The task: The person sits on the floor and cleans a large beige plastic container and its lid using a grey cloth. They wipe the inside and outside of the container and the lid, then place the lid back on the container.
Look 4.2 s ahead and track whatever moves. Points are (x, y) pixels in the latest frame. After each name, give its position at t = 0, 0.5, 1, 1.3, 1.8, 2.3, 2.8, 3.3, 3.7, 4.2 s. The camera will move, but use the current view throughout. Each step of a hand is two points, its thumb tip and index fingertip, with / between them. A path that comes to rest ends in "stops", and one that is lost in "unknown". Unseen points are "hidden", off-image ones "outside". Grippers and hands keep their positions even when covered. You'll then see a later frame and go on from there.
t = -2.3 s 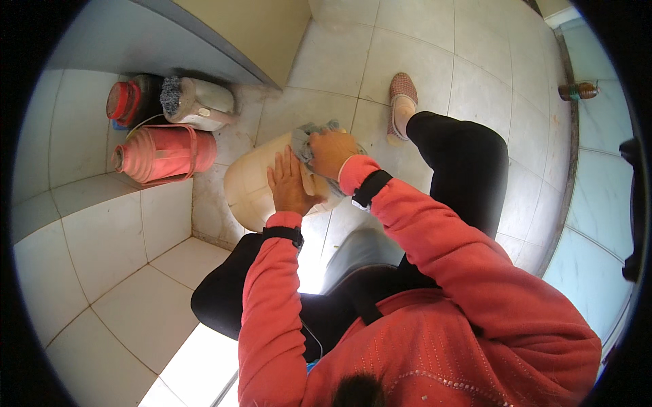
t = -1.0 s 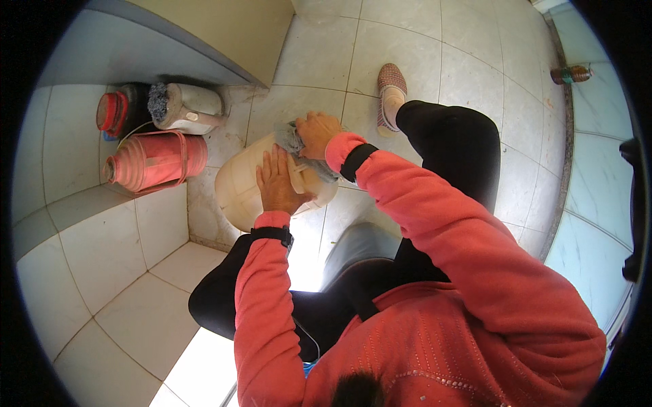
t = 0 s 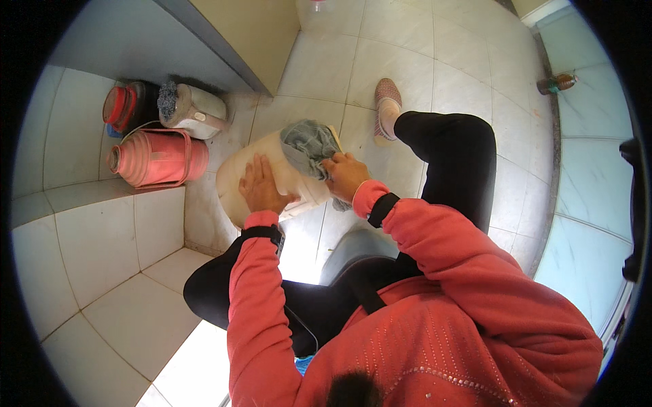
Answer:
large beige plastic container: (270, 178) (273, 173) (276, 169) (278, 166) (276, 167) (275, 167) (274, 167) (275, 166) (299, 160) (315, 150)
round beige lid: (332, 142) (331, 141) (333, 150) (333, 154) (329, 154) (330, 150) (328, 150) (330, 154) (332, 129) (278, 147)
grey cloth: (309, 150) (333, 176) (305, 177) (304, 193) (308, 194) (311, 180) (309, 183) (318, 202) (324, 171) (332, 177)
left hand: (294, 199)/(263, 157) (292, 197)/(262, 156) (287, 201)/(262, 160) (279, 197)/(262, 164) (281, 195)/(258, 166) (289, 207)/(257, 166) (281, 205)/(256, 168) (313, 164)/(309, 160) (297, 147)/(284, 147) (282, 201)/(280, 198)
right hand: (329, 181)/(326, 166) (331, 183)/(335, 174) (318, 191)/(313, 165) (306, 196)/(300, 172) (307, 201)/(303, 195) (322, 175)/(320, 170) (320, 179)/(321, 173) (321, 193)/(318, 189) (336, 162)/(334, 155) (334, 173)/(332, 165)

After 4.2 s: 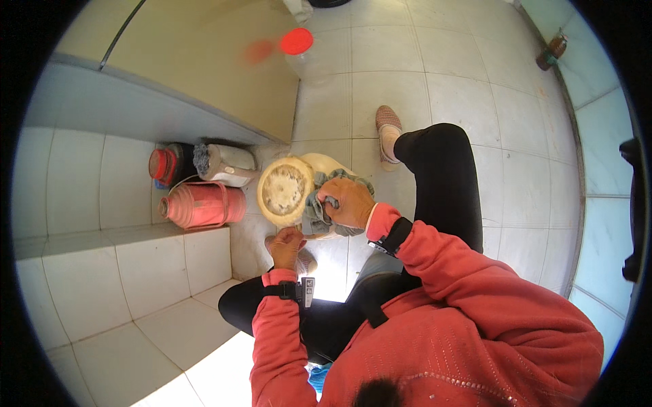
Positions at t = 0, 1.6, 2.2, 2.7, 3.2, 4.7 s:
large beige plastic container: (316, 188) (321, 194) (319, 198) (315, 206) (310, 202) (310, 213)
round beige lid: (285, 190) (302, 200) (302, 205) (296, 211) (292, 209) (292, 222)
grey cloth: (326, 209) (329, 177) (334, 191) (333, 201) (333, 206) (329, 212)
left hand: (299, 233)/(298, 230) (318, 242)/(302, 183) (324, 223)/(289, 184) (316, 245)/(286, 194) (317, 229)/(276, 189) (301, 255)/(292, 197)
right hand: (327, 205)/(324, 199) (308, 168)/(300, 169) (318, 182)/(309, 175) (321, 187)/(313, 180) (318, 191)/(313, 184) (317, 197)/(311, 188)

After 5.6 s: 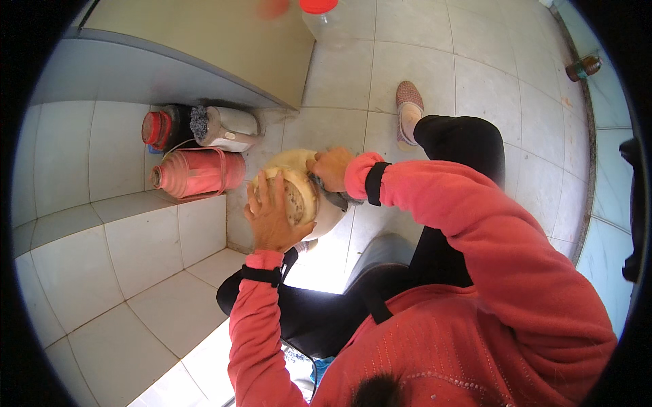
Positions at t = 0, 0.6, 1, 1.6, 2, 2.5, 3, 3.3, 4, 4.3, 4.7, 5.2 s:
large beige plastic container: (306, 193) (304, 195) (304, 197) (299, 197) (296, 204) (290, 210) stops
round beige lid: (287, 198) (281, 203) (284, 205) (263, 235) (221, 241) (205, 214) (220, 171) (243, 153) (243, 150) (243, 153) (256, 170) (282, 200)
grey cloth: (333, 196) (335, 199) (335, 199) (335, 196) (351, 187) (362, 163) (330, 148) (325, 153) (323, 163) (325, 162) (321, 150) (328, 167)
left hand: (312, 223)/(281, 172) (278, 212)/(250, 208) (266, 195)/(257, 190) (248, 250)/(232, 238) (218, 258)/(204, 249) (198, 235)/(182, 226) (210, 196)/(197, 183) (226, 181)/(214, 168) (204, 180)/(215, 162) (225, 178)/(219, 165) (237, 179)/(232, 167) (234, 186)/(247, 176)
right hand: (327, 178)/(316, 168) (326, 179)/(313, 169) (325, 180)/(314, 170) (320, 178)/(309, 169) (339, 167)/(325, 155) (340, 132)/(337, 123) (303, 120)/(303, 116) (284, 125)/(291, 127) (287, 140)/(283, 121) (287, 144)/(283, 120) (282, 137)/(272, 107) (290, 162)/(269, 141)

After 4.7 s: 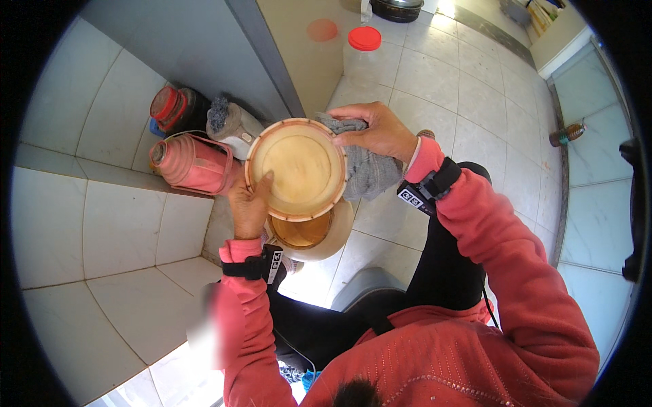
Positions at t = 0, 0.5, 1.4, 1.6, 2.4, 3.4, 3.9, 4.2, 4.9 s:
large beige plastic container: (311, 232) (311, 232) (307, 222) (311, 218) (380, 127) stops
round beige lid: (295, 169) (309, 206) (233, 236) (231, 233) (259, 189) (300, 175) (293, 186) (284, 189) (274, 181)
grey cloth: (367, 165) (372, 180) (363, 209) (367, 211) (365, 187) (344, 207) (328, 205) (317, 221) (306, 209)
left hand: (269, 174)/(266, 160) (266, 179)/(276, 174) (216, 249)/(216, 245) (215, 248)/(215, 244) (239, 202)/(238, 195) (280, 171)/(276, 162) (280, 182)/(266, 160) (275, 186)/(264, 164) (273, 178)/(254, 162)
right hand: (336, 143)/(329, 115) (339, 168)/(321, 144) (341, 191)/(328, 174) (348, 193)/(340, 177) (376, 157)/(383, 149) (331, 196)/(314, 185) (311, 176)/(295, 164) (298, 197)/(282, 186) (292, 178)/(282, 167)

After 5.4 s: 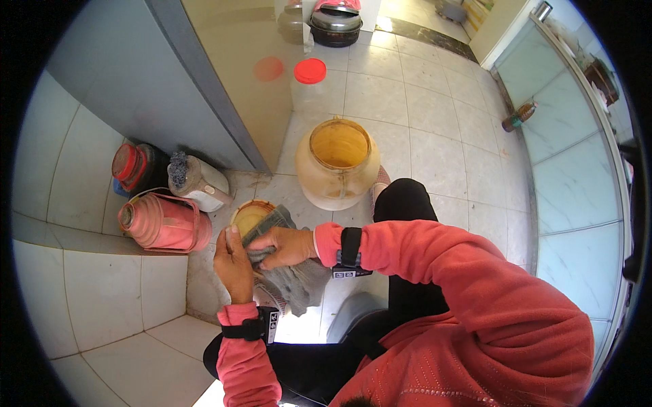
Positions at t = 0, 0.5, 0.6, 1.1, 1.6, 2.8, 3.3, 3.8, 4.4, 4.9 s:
round beige lid: (253, 229) (254, 229) (258, 230) (263, 242) (277, 252) (277, 252) (273, 255) (299, 271) (304, 289) (308, 294)
grey cloth: (290, 273) (294, 269) (293, 273) (312, 256) (305, 237) (313, 243) (317, 273) (350, 251) (345, 280) (344, 282)
left hand: (234, 230)/(230, 226) (236, 229)/(231, 228) (240, 229)/(234, 227) (244, 229)/(237, 226) (266, 238)/(255, 226) (259, 250)/(249, 230) (268, 285)/(232, 271) (265, 304)/(254, 261) (302, 302)/(274, 252) (321, 338)/(270, 261)
right hand: (265, 270)/(246, 255) (269, 258)/(251, 253) (270, 262)/(251, 258) (285, 241)/(269, 236) (284, 217)/(281, 201) (290, 226)/(290, 215) (294, 241)/(293, 236) (318, 231)/(299, 220) (301, 259)/(276, 246) (289, 257)/(273, 227)

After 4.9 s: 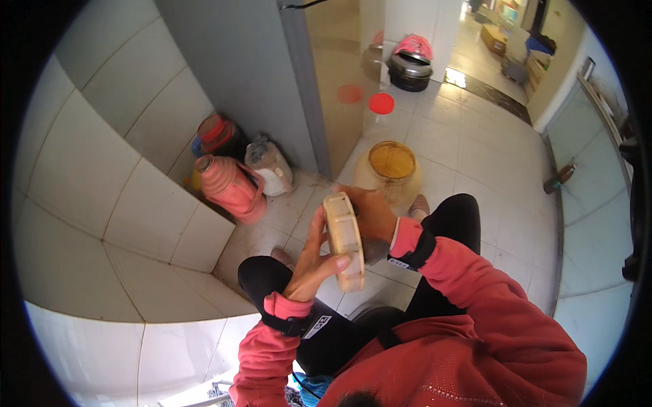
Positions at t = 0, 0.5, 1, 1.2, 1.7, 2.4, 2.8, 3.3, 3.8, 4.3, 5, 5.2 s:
round beige lid: (344, 241) (332, 226) (320, 203) (314, 191) (314, 181) (310, 184) (317, 175) (321, 174) (317, 185) (315, 197) (313, 202) (310, 201)
grey cloth: (373, 248) (376, 220) (385, 166) (352, 175) (339, 195) (349, 200) (356, 202) (363, 207) (364, 208) (371, 195) (369, 209) (370, 204)
left hand: (346, 260)/(324, 207) (304, 229)/(325, 205) (280, 190)/(307, 178) (302, 177)/(325, 169) (302, 179)/(319, 177) (299, 180)/(313, 180) (321, 187)/(290, 170) (332, 193)/(289, 160) (278, 179)/(300, 180) (283, 175)/(293, 177) stops
right hand: (338, 214)/(333, 189) (355, 187)/(362, 158) (413, 114)/(390, 126) (361, 130)/(342, 142) (330, 176)/(324, 174) (335, 191)/(325, 181) (345, 179)/(340, 179) (350, 184)/(343, 184) (348, 192)/(342, 190) (356, 175)/(353, 172) (355, 188)/(351, 190) (355, 181)/(350, 184)

